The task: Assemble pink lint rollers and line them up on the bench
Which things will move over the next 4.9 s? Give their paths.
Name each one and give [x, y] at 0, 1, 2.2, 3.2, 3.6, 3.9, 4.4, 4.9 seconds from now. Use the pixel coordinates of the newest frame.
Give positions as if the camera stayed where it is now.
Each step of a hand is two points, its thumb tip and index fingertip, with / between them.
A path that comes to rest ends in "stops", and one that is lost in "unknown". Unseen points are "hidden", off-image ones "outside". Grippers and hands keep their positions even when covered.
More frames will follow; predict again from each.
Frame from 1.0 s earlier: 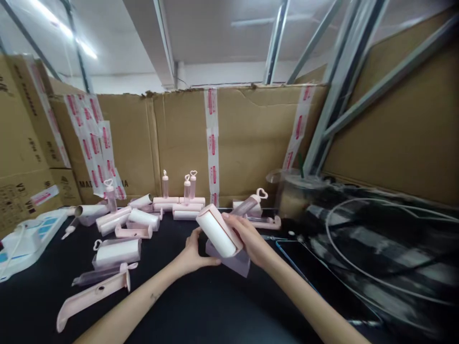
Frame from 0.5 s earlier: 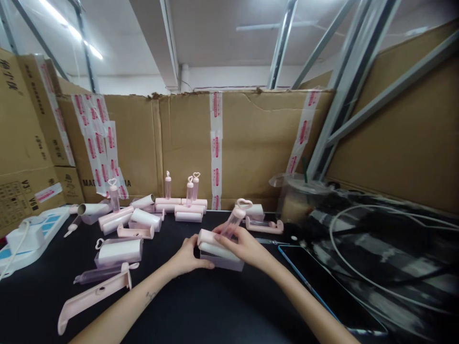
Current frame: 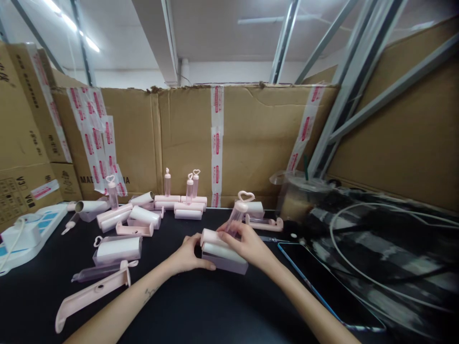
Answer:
pink lint roller: [224, 245] [226, 210] [223, 205] stops
clear roller cover: [226, 264] [224, 219] [223, 212] stops
white adhesive roll: [254, 207] [254, 207] hidden [211, 242] stops
clear roller cover: [256, 214] hidden hidden [214, 251] [215, 248] stops
pink roller bracket: [265, 226] [265, 226] [265, 226] [255, 215] [234, 284] [220, 295] [197, 235] [196, 243]
translucent handle with heart loop: [264, 221] [264, 221] [264, 221] [230, 241] [213, 252] [216, 272] [215, 239] [208, 244]
left hand: [215, 269]/[207, 239] [217, 272]/[196, 226] [212, 253]/[198, 228] [206, 238]/[191, 212] [206, 224]/[223, 241] [217, 236]/[228, 246] [196, 217]/[197, 212] [192, 217]/[201, 234]
right hand: [221, 232]/[217, 234] [226, 206]/[226, 205] unknown

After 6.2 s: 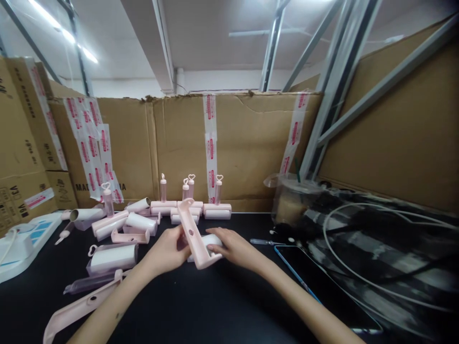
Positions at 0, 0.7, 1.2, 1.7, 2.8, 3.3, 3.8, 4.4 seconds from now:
white adhesive roll: [210, 242] [210, 242] [208, 235] [173, 228] [187, 245] [178, 232] [186, 230] [184, 228]
pink roller bracket: [194, 235] [200, 271] [194, 276] stops
round pink end cap: hidden hidden hidden [206, 259] [188, 232] [161, 221] [167, 231] [164, 230]
round pink end cap: hidden hidden hidden [218, 262] hidden [209, 252] [205, 229] [203, 225]
left hand: [196, 244]/[197, 240] [198, 281]/[182, 274] [203, 263]/[190, 225] [184, 224]/[171, 211] [196, 251]/[187, 239] [181, 223]/[166, 215] [178, 222]/[179, 219] [174, 221]/[177, 217]
right hand: [211, 245]/[207, 230] [214, 239]/[215, 234] [214, 233]/[211, 228] [210, 253]/[204, 250] [202, 253]/[192, 236] [211, 257]/[207, 256] [207, 221]/[205, 223] [208, 230]/[199, 211]

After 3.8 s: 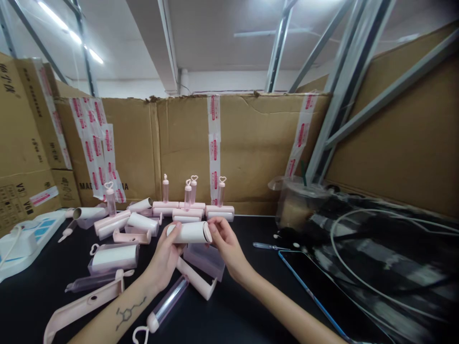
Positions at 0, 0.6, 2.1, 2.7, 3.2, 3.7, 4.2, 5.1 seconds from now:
white adhesive roll: [189, 232] [187, 230] [202, 237] [207, 230] [204, 231] [193, 239] [196, 244] [191, 231]
pink roller bracket: [196, 278] [196, 278] [196, 278] [200, 251] [200, 245] [192, 254] [196, 260] [190, 243]
translucent handle with heart loop: [168, 302] [168, 302] [168, 300] [188, 290] [195, 282] [191, 295] [197, 302] [197, 286]
left hand: [180, 223]/[182, 221] [176, 222]/[179, 218] [191, 267]/[182, 244] [201, 252]/[187, 227] [197, 241]/[186, 219] [187, 227]/[186, 234] [192, 234]/[191, 241] [184, 227]/[190, 226]
right hand: [210, 223]/[208, 225] [211, 233]/[202, 213] [208, 227]/[212, 225] [214, 224]/[221, 220] [211, 233]/[222, 229] [213, 231]/[214, 242] [211, 231]/[208, 241] [214, 246]/[200, 230]

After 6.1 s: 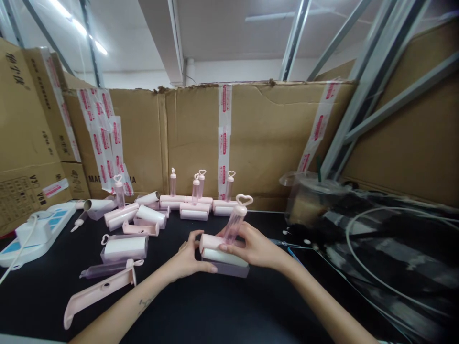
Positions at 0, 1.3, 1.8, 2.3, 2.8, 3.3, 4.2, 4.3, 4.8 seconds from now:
white adhesive roll: [222, 255] [255, 213] stops
clear roller cover: [226, 267] [255, 217] [260, 217] stops
pink roller bracket: [222, 244] [256, 206] stops
translucent handle with heart loop: [235, 223] [263, 192] stops
white adhesive roll: [125, 247] [125, 247] [125, 247] [160, 256] [215, 236] [211, 233] [216, 231] stops
clear roller cover: [125, 257] [125, 257] [125, 257] [158, 269] [215, 243] [210, 241] [216, 239] stops
pink roller bracket: [102, 288] [102, 288] [119, 279] [159, 283] [220, 259] [213, 278] [185, 266] stops
translucent handle with heart loop: [104, 269] [104, 269] [132, 271] [156, 273] [212, 249] [215, 246] [202, 257] [202, 262] [201, 268]
left hand: [215, 270]/[204, 233] [219, 272]/[203, 239] [135, 277]/[141, 254] [143, 281]/[146, 262] [206, 257]/[203, 245] [204, 283]/[204, 272] unknown
right hand: [221, 246]/[218, 237] [256, 207]/[255, 202] [156, 266]/[143, 239] [172, 279]/[163, 250] [223, 248]/[212, 231] [218, 250]/[219, 240] [219, 263]/[207, 257] [221, 265]/[206, 261] [210, 278]/[204, 268]

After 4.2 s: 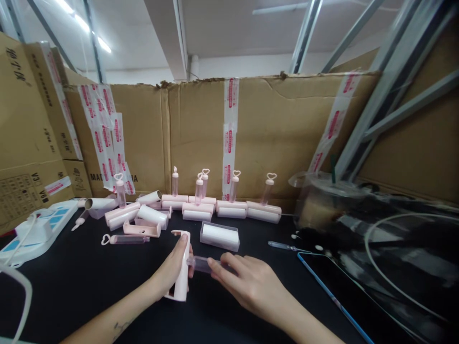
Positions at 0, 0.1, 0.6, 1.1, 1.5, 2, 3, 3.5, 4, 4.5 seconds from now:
white adhesive roll: [219, 235] [219, 235] [219, 235] [219, 235] [218, 236] [232, 241] [184, 239] [189, 246] stops
clear roller cover: [219, 244] [219, 244] [219, 244] [219, 244] [220, 244] [235, 252] stops
pink roller bracket: [186, 272] [182, 270] [182, 271] [179, 241] [207, 274] [208, 297] [203, 305] stops
translucent handle with heart loop: [204, 265] [205, 270] [204, 276] [207, 277] [188, 278] [191, 290] [173, 296] stops
round pink end cap: hidden hidden hidden hidden hidden hidden [225, 249] [213, 224] [200, 223] [194, 219]
right hand: [223, 270]/[210, 263] [226, 273]/[209, 268] [213, 286]/[207, 275] [210, 270]/[208, 260] [216, 236]/[205, 227] [223, 227]/[214, 218] [225, 236]/[220, 234] [217, 219]/[215, 220] [205, 218]/[196, 216] [203, 232]/[190, 219]

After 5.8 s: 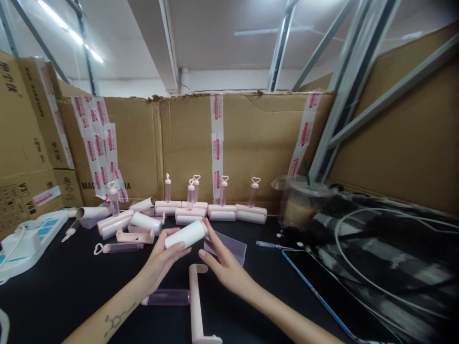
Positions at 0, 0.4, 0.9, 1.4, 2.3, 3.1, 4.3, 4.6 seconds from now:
white adhesive roll: [185, 236] [195, 242] [219, 218] [202, 245] [198, 249] [191, 247] [191, 247] [189, 242]
pink roller bracket: [196, 304] [196, 304] [195, 287] [197, 262] [200, 269] [194, 265] [195, 267] [191, 259]
translucent handle with heart loop: [169, 297] [169, 297] [164, 294] [182, 302] [202, 307] [197, 306] [202, 307] [198, 300]
round pink end cap: [204, 227] [219, 231] [239, 237] [230, 238] [213, 241] [204, 242] [203, 239] [203, 236]
left hand: [182, 241]/[180, 230] [187, 250]/[183, 229] [197, 286]/[194, 247] [197, 258]/[181, 234] [187, 239]/[197, 246] [176, 235]/[189, 241] [178, 236]/[193, 242] [177, 233]/[187, 235]
right hand: [202, 248]/[204, 219] [208, 242]/[207, 217] [231, 214]/[223, 218] [218, 232]/[216, 242] [214, 241]/[206, 229] [205, 246]/[200, 230] [207, 246]/[203, 236] [208, 241]/[203, 228]

